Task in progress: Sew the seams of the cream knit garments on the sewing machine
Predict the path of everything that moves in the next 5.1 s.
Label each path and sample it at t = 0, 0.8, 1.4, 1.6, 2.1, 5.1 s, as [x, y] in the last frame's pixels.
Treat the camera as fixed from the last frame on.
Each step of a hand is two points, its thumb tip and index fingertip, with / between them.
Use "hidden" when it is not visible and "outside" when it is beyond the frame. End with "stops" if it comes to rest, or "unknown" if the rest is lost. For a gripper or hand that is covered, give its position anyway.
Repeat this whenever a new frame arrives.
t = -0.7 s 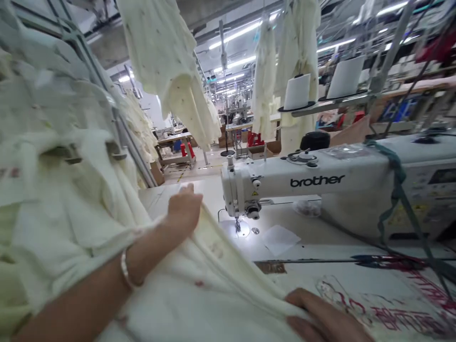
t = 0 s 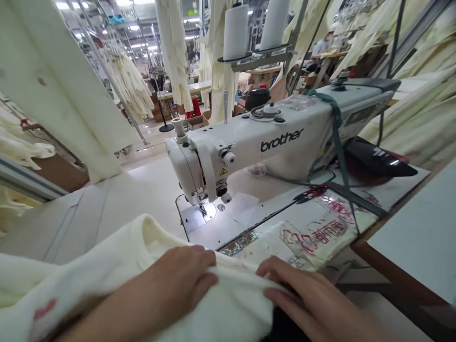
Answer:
cream knit garment: [142, 276] [141, 292] [139, 290] [139, 290] [143, 283] [112, 282]
left hand: [213, 278]/[213, 280] [225, 267]/[220, 254] [225, 265]/[212, 257] [239, 263]/[229, 255] [237, 250]/[233, 255] [195, 211]/[198, 214]

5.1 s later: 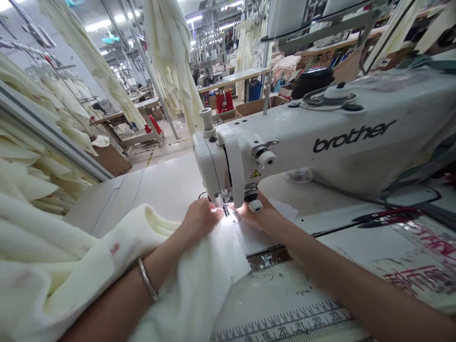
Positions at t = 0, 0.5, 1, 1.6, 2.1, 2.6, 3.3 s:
cream knit garment: [135, 261] [138, 254] [138, 255] [135, 251] [139, 252] [140, 241] [103, 281]
left hand: [216, 211]/[219, 214] [218, 209]/[222, 207] [217, 209]/[218, 210] [217, 208]/[218, 207] [218, 211]/[218, 208] [211, 207]/[213, 203] [184, 268]/[204, 261]

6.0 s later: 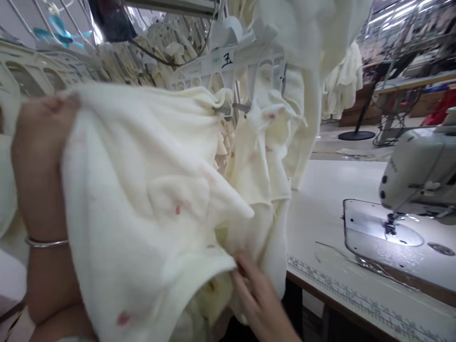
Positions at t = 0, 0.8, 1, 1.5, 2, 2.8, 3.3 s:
cream knit garment: [153, 209] [305, 242] [292, 231] [280, 220] [300, 195] [303, 202] [311, 197]
left hand: [89, 118]/[86, 134] [295, 160]/[301, 152] unknown

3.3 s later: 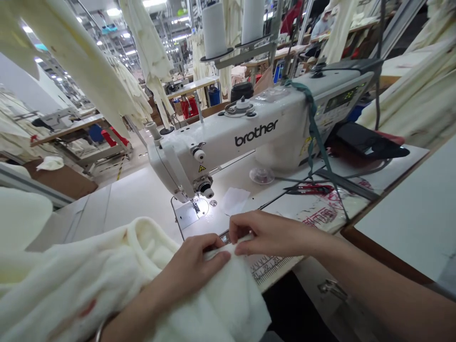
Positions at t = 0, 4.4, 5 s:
cream knit garment: [125, 276] outside [78, 277]
left hand: [229, 253]/[225, 261] [164, 228]/[158, 233] [176, 239]/[178, 229]
right hand: [239, 252]/[237, 245] [193, 237]/[187, 231] [186, 207]/[192, 213]

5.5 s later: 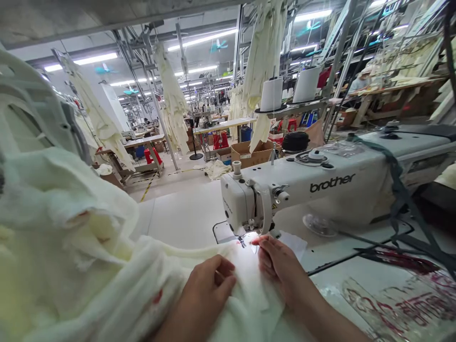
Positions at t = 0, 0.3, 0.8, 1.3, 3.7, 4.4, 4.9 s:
cream knit garment: [150, 285] [152, 283] [166, 282] stops
red and black thread snips: [390, 257] [390, 257] [390, 257] [395, 256] [359, 253] stops
left hand: [232, 278]/[234, 275] [231, 275]/[234, 275] [265, 269]/[277, 268] [267, 264]/[269, 271] [240, 248]/[241, 253] [241, 246]/[241, 251] [242, 242]/[243, 246]
right hand: [256, 236]/[256, 244] [245, 237]/[247, 245] [298, 267]/[296, 279] [403, 263]/[372, 258] unknown

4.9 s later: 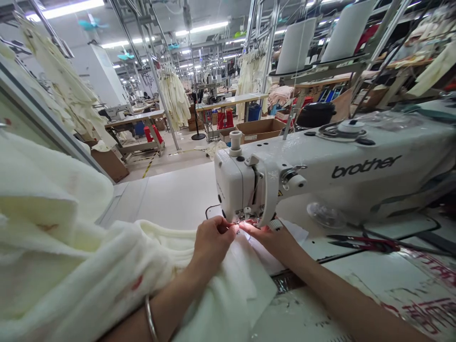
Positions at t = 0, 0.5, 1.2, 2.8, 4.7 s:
cream knit garment: [139, 271] [139, 271] [140, 270] [140, 283] [141, 266]
left hand: [234, 228]/[234, 231] [238, 249]/[256, 240] [225, 229]/[228, 232] [228, 230]/[228, 236] [229, 231]/[224, 231]
right hand: [241, 220]/[245, 225] [257, 236]/[252, 240] [250, 213]/[253, 219] [250, 237]/[248, 231] [257, 203]/[259, 211]

